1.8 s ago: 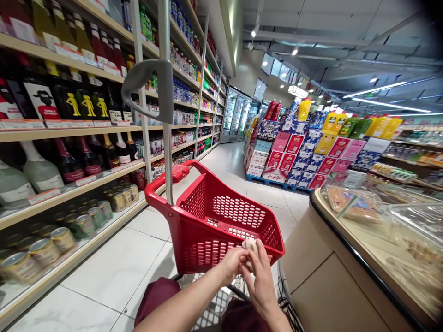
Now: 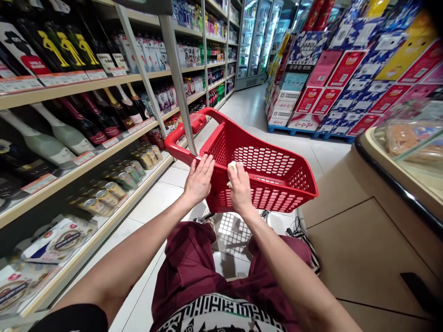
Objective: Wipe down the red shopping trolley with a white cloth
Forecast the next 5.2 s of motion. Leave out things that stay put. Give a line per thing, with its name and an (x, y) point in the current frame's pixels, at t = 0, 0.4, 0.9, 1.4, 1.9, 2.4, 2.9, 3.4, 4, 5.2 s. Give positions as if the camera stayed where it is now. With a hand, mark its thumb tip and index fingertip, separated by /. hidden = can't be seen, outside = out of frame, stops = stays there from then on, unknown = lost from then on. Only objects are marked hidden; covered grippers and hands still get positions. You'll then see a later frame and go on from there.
white cloth: (233, 169) (214, 160) (168, 39) (153, 54) (184, 158) (202, 182) (225, 183) (260, 179) (285, 191) (301, 197)
left hand: (207, 180)/(213, 160) (193, 175)/(194, 153) (165, 153)/(164, 129) (168, 164)/(175, 144) (171, 173)/(175, 150) (185, 186)/(189, 164) (205, 193)/(213, 173) (238, 197)/(247, 182) (259, 200)/(269, 189) (264, 201)/(273, 188)
right hand: (243, 184)/(237, 168) (221, 175)/(217, 159) (182, 105)/(154, 71) (186, 109)/(155, 96) (199, 171)/(185, 165) (207, 192)/(198, 187) (231, 193)/(221, 185) (263, 198)/(255, 186) (286, 208)/(282, 195) (303, 210)/(301, 195)

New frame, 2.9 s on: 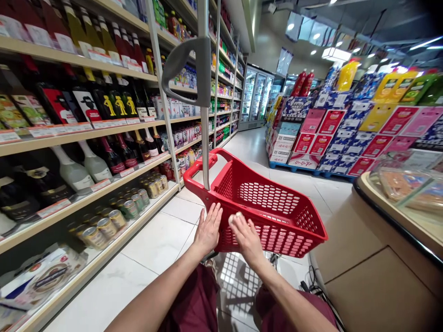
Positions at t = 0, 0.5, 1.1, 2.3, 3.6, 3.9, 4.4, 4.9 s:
white cloth: (234, 219) (268, 217) (294, 233) (312, 240) (257, 209) (245, 207) (223, 203) (209, 209)
left hand: (214, 228)/(223, 208) (247, 235)/(255, 220) (268, 240)/(277, 229) (273, 242)/(282, 228) (233, 226)/(242, 210) (223, 225)/(231, 209) (203, 217)/(208, 198) (192, 211)/(194, 191)
right hand: (240, 230)/(230, 221) (272, 239)/(263, 225) (298, 252)/(292, 237) (316, 256)/(311, 238) (261, 232)/(253, 220) (247, 228)/(240, 216) (223, 219)/(215, 208) (208, 219)/(202, 212)

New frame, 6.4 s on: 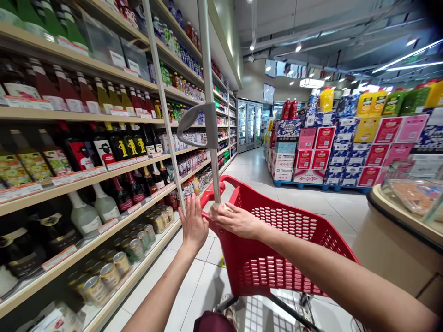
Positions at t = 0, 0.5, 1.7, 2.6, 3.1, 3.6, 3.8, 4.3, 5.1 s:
white cloth: (217, 209) (218, 208) (335, 248) (339, 249) (289, 239) (287, 238) (292, 241) (332, 278) (316, 270)
left hand: (201, 216)/(200, 195) (204, 228)/(203, 207) (266, 255)/(268, 233) (272, 258)/(274, 237) (261, 255)/(262, 233) (247, 249)/(248, 226) (247, 250)/(248, 228) (272, 268)/(277, 246) (281, 273)/(287, 252)
right hand: (222, 215)/(208, 210) (223, 224)/(212, 217) (331, 268)/(322, 247) (331, 267)/(325, 245) (307, 262)/(296, 243) (298, 260)/(287, 241) (297, 260)/(288, 241) (347, 297)/(331, 274) (326, 286)/(313, 267)

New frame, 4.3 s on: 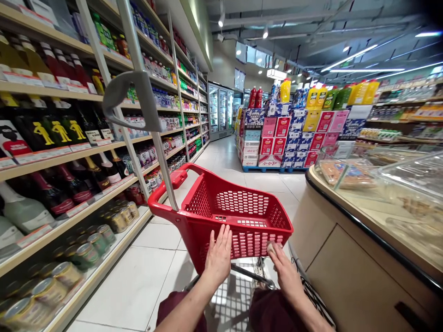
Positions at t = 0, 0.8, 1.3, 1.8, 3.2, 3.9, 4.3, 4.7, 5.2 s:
white cloth: (273, 247) (261, 244) (241, 228) (224, 250) (181, 246) (214, 218) (243, 221) (263, 223) (283, 225)
left hand: (226, 250)/(231, 230) (233, 253)/(239, 233) (219, 252)/(223, 233) (200, 257)/(206, 235) (165, 257)/(164, 232) (199, 236)/(202, 215) (217, 238)/(221, 219) (234, 241)/(238, 223) (228, 237)/(232, 219)
right hand: (282, 259)/(272, 244) (267, 255)/(258, 242) (249, 256)/(239, 243) (232, 254)/(220, 244) (186, 252)/(173, 245) (227, 234)/(216, 221) (256, 239)/(245, 224) (277, 241)/(267, 225) (281, 238)/(273, 221)

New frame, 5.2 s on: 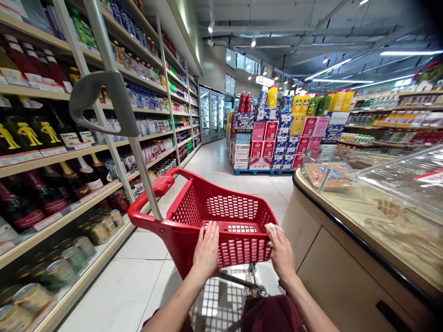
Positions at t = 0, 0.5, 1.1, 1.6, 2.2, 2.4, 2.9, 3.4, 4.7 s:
white cloth: (271, 231) (247, 229) (243, 234) (207, 232) (200, 230) (166, 226) (165, 255) (170, 264) (129, 166)
left hand: (216, 247)/(221, 227) (200, 247)/(204, 226) (188, 250)/(192, 227) (179, 250)/(183, 226) (146, 256)/(147, 230) (143, 253)/(143, 227) (140, 271)/(142, 243) (135, 269)/(136, 242) (132, 224)/(129, 198)
right hand: (270, 245)/(262, 227) (264, 245)/(251, 228) (247, 246)/(238, 228) (220, 247)/(209, 231) (205, 239)/(194, 223) (175, 240)/(164, 227) (166, 273)/(159, 269) (171, 277)/(161, 273) (148, 188)/(122, 183)

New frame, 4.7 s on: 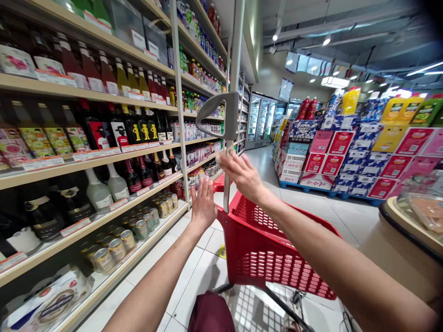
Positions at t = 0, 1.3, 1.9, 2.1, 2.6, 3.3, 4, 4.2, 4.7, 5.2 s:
white cloth: (224, 158) (303, 243) (348, 269) (345, 301) (308, 258) (284, 265) (257, 244) (252, 239) (237, 245) (285, 235)
left hand: (212, 205)/(213, 183) (253, 240)/(258, 221) (294, 275)/(301, 255) (289, 279)/(297, 259) (278, 275)/(289, 256) (258, 267)/(267, 249) (235, 259)/(242, 238) (230, 257)/(236, 236) (220, 250)/(224, 229) (237, 237)/(242, 217)
right hand: (233, 178)/(218, 170) (311, 260)/(300, 241) (357, 305)/(345, 279) (348, 307)/(331, 282) (316, 286)/(305, 266) (289, 281)/(276, 264) (262, 259)/(251, 245) (253, 255)/(244, 242) (239, 252)/(229, 241) (284, 249)/(277, 230)

